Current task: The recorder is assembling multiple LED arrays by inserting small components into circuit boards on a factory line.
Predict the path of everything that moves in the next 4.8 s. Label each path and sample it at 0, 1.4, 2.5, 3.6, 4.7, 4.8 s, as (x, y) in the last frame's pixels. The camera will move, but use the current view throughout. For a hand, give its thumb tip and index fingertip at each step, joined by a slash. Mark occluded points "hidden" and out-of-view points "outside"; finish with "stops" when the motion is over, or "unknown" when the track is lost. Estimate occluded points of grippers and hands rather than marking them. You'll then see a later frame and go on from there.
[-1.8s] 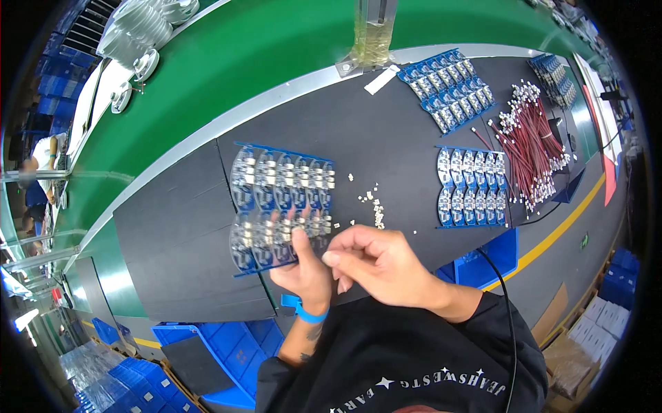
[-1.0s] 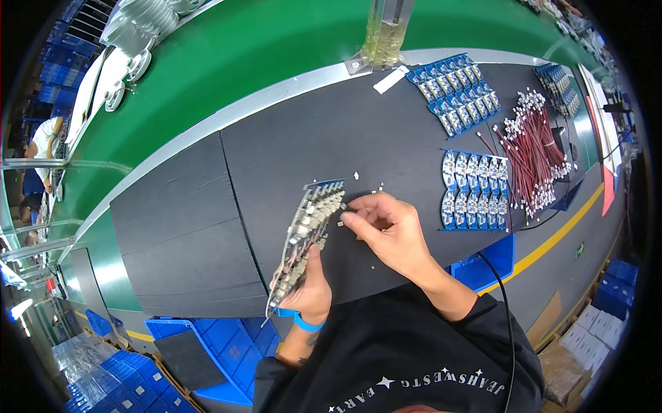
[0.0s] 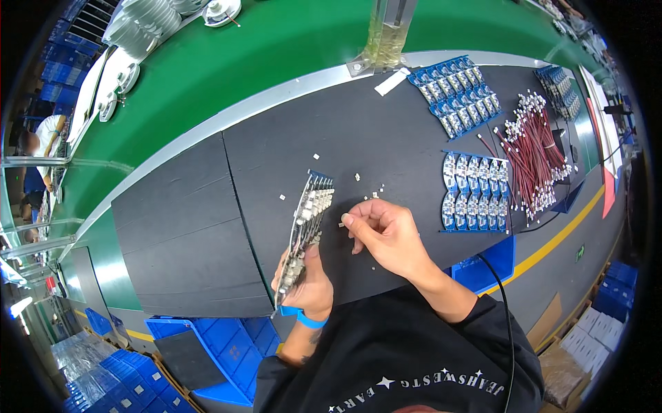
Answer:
blue circuit board panel: (304, 235) (307, 232) (299, 243) (316, 247) stops
left hand: (309, 242)/(299, 242) (305, 243)/(295, 235) (298, 263)/(280, 256) (319, 258)/(304, 254) stops
right hand: (346, 218)/(346, 216) (359, 217)/(353, 217) (345, 207)/(349, 194) (338, 211)/(341, 190) (339, 215)/(342, 194) (342, 217)/(345, 195)

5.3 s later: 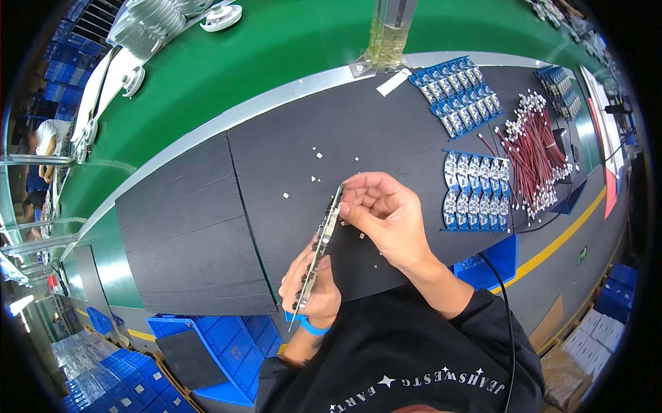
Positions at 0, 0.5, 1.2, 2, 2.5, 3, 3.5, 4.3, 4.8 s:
blue circuit board panel: (322, 243) (329, 240) (327, 239) (310, 233) (320, 224) (296, 227) (305, 230) (319, 231) (322, 230)
left hand: (320, 256)/(308, 245) (322, 253)/(315, 246) (321, 248)/(314, 241) (314, 246)/(301, 237) (329, 255)/(314, 235) (310, 265)/(288, 235) (310, 267)/(288, 241) (324, 264)/(312, 242) (325, 262)/(312, 236)
right hand: (343, 210)/(345, 182) (353, 206)/(356, 183) (354, 213)/(353, 187) (346, 205)/(349, 183) (355, 191)/(357, 174) (346, 235)/(351, 225) (344, 232)/(348, 215) (340, 240)/(340, 219) (336, 245)/(337, 218)

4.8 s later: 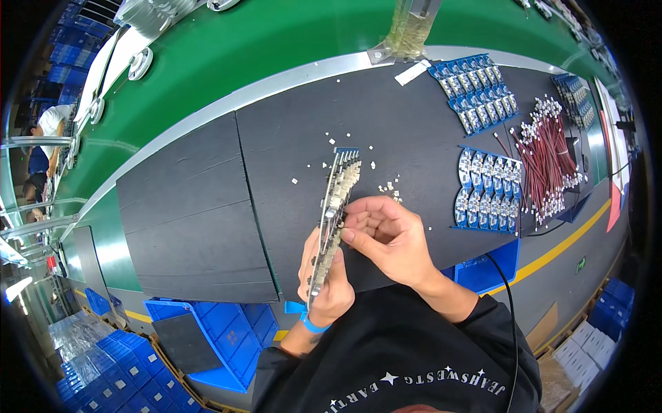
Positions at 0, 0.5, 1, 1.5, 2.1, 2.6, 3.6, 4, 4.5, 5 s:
blue circuit board panel: (331, 220) (329, 221) (332, 220) (332, 220) (338, 221) (340, 219) (338, 214) (296, 209) (281, 219) (298, 236)
left hand: (332, 253)/(321, 226) (332, 248)/(327, 229) (333, 251)/(322, 226) (334, 244)/(329, 226) (337, 246)/(331, 225) (336, 243)/(331, 220) (339, 242)/(328, 216) (307, 242)/(281, 213) (299, 260)/(268, 228) (309, 269)/(293, 242)
right hand: (345, 236)/(348, 208) (343, 235)/(346, 208) (348, 232)/(351, 207) (345, 238)/(348, 210) (346, 237)/(348, 209) (346, 245)/(347, 214) (347, 247)/(347, 212) (365, 207)/(366, 190) (391, 194)/(391, 184) (343, 226)/(346, 208)

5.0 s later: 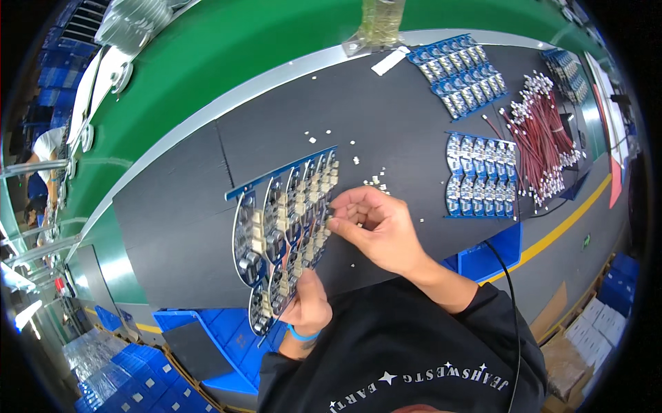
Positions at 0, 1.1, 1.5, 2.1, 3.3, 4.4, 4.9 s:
blue circuit board panel: (287, 237) (278, 233) (291, 240) (361, 198) (482, 177) stops
blue circuit board panel: (458, 76) (458, 76) (458, 76) (458, 76) (458, 76) (360, 239) (308, 216)
left hand: (301, 270)/(282, 244) (294, 267)/(270, 241) (298, 273)/(279, 249) (390, 261)/(352, 211) (447, 230)/(448, 197) (346, 268)/(354, 235) (344, 259)/(311, 220)
right hand: (332, 224)/(334, 205) (328, 220)/(329, 196) (325, 224)/(326, 207) (418, 174)/(433, 131) (489, 100)/(521, 83) (373, 221)/(362, 176) (363, 240)/(368, 242)

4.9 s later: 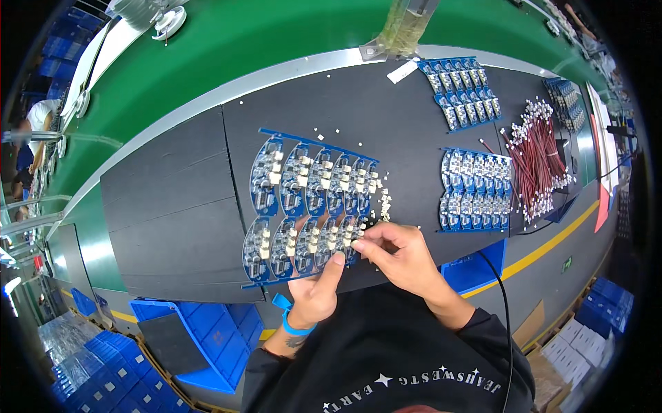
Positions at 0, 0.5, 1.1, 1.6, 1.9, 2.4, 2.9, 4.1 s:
blue circuit board panel: (310, 214) (339, 215) (342, 215) (333, 213) (328, 208) (327, 203) (331, 203) (311, 232)
left hand: (340, 260)/(310, 218) (351, 254)/(341, 227) (337, 242)/(332, 221) (329, 236)/(319, 215) (325, 238)/(316, 214) (330, 240)/(318, 212) (333, 238)/(321, 210) (319, 236)/(305, 234)
right hand: (360, 242)/(364, 245) (369, 231)/(379, 240) (348, 230)/(351, 226) (338, 232)/(340, 229) (333, 238)/(333, 232) (335, 241)/(332, 235) (334, 256)/(331, 243) (346, 197)/(344, 200)

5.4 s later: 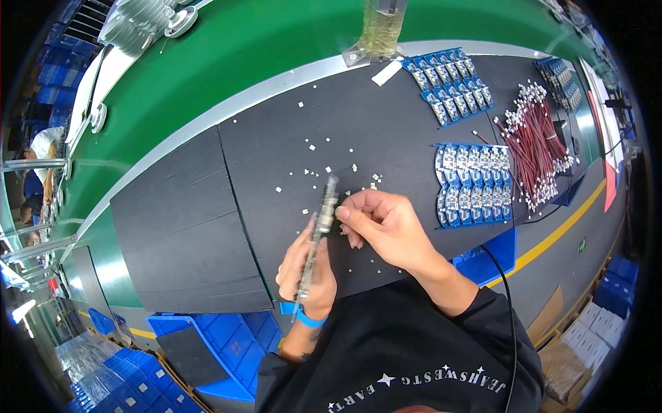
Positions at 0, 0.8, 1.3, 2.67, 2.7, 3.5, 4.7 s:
blue circuit board panel: (317, 240) (322, 230) (327, 232) (301, 250) (300, 250) (306, 252) (316, 249)
left hand: (318, 240)/(307, 241) (328, 237)/(318, 229) (320, 231)/(310, 222) (310, 263)/(283, 258) (311, 263)/(283, 259) (315, 255)/(303, 251) (319, 254)/(306, 244)
right hand: (340, 216)/(339, 215) (350, 210)/(342, 204) (349, 209)/(344, 209) (345, 202)/(348, 187) (344, 201)/(348, 186) (340, 208)/(342, 182) (336, 209)/(340, 173)

